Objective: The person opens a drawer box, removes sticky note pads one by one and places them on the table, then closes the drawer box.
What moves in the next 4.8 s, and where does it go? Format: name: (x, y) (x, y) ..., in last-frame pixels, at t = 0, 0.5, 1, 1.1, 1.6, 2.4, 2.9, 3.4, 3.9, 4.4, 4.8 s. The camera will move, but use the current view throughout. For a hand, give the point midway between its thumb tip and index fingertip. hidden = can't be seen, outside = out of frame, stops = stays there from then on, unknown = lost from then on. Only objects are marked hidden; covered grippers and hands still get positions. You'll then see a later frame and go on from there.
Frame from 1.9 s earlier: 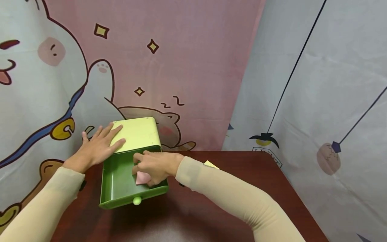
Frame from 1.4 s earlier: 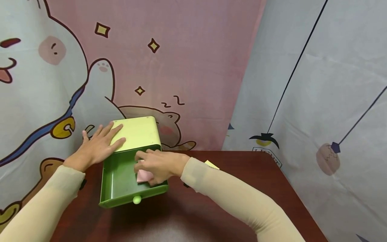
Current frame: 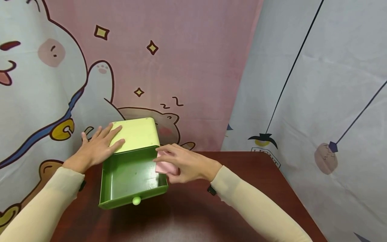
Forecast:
pink sticky note pad: (166, 165) (177, 167) (187, 171) (189, 172) (192, 178) (193, 181) stops
right hand: (165, 170) (178, 169) (189, 174) (191, 175) (195, 182) (196, 186) (196, 186) (196, 186) (195, 186) (195, 186) (194, 182)

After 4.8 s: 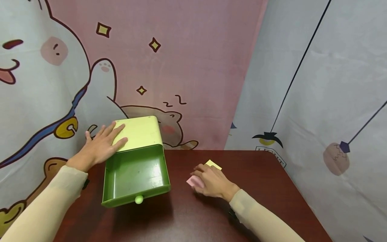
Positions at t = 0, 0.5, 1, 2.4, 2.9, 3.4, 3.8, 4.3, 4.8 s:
green drawer with round knob: (135, 175) (135, 175) (135, 175) (135, 175) (134, 175) (132, 174) (130, 170) (131, 167) (133, 161)
right hand: (197, 181) (192, 180) (181, 181) (144, 203) (140, 201) (136, 195) (133, 188) (136, 179) (138, 167)

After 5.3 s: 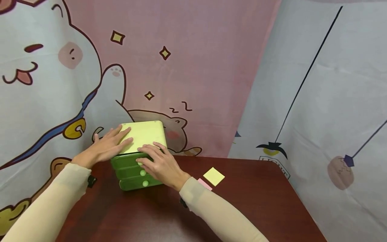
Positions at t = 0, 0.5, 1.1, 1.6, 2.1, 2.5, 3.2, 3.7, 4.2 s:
right hand: (142, 162) (143, 161) (145, 174) (146, 181) (146, 178) (145, 175) (145, 175) (144, 181) (144, 186)

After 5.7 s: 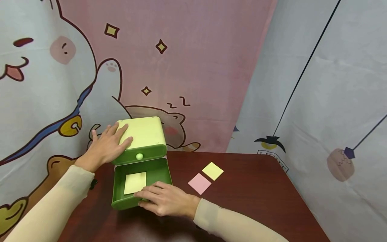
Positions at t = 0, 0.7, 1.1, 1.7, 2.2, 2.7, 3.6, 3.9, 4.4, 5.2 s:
yellow sticky note pad: (135, 183) (135, 183) (135, 183) (135, 183) (135, 183) (136, 191) (133, 194) (133, 194) (137, 192) (143, 190)
right hand: (145, 203) (146, 210) (145, 216) (143, 209) (138, 198) (135, 196) (134, 198) (134, 198) (137, 196) (145, 191)

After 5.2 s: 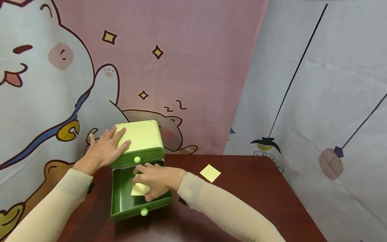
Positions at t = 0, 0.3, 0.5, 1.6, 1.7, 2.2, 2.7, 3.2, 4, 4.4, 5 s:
yellow sticky note pad: (141, 188) (145, 184) (146, 183) (162, 182) (163, 182) (172, 183) (178, 186) (185, 185) (197, 185) (205, 183) (217, 183)
right hand: (143, 194) (146, 190) (148, 188) (164, 189) (165, 189) (173, 190) (180, 191) (187, 191) (199, 190) (207, 188) (219, 185)

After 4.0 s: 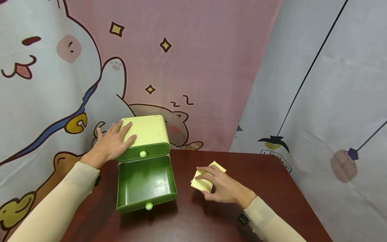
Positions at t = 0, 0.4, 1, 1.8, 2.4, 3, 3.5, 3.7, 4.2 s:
yellow sticky note pad: (203, 182) (211, 181) (223, 181) (229, 182) stops
right hand: (204, 187) (213, 185) (224, 183) (231, 185) (230, 186) (225, 183) (206, 186) (198, 190) (179, 197)

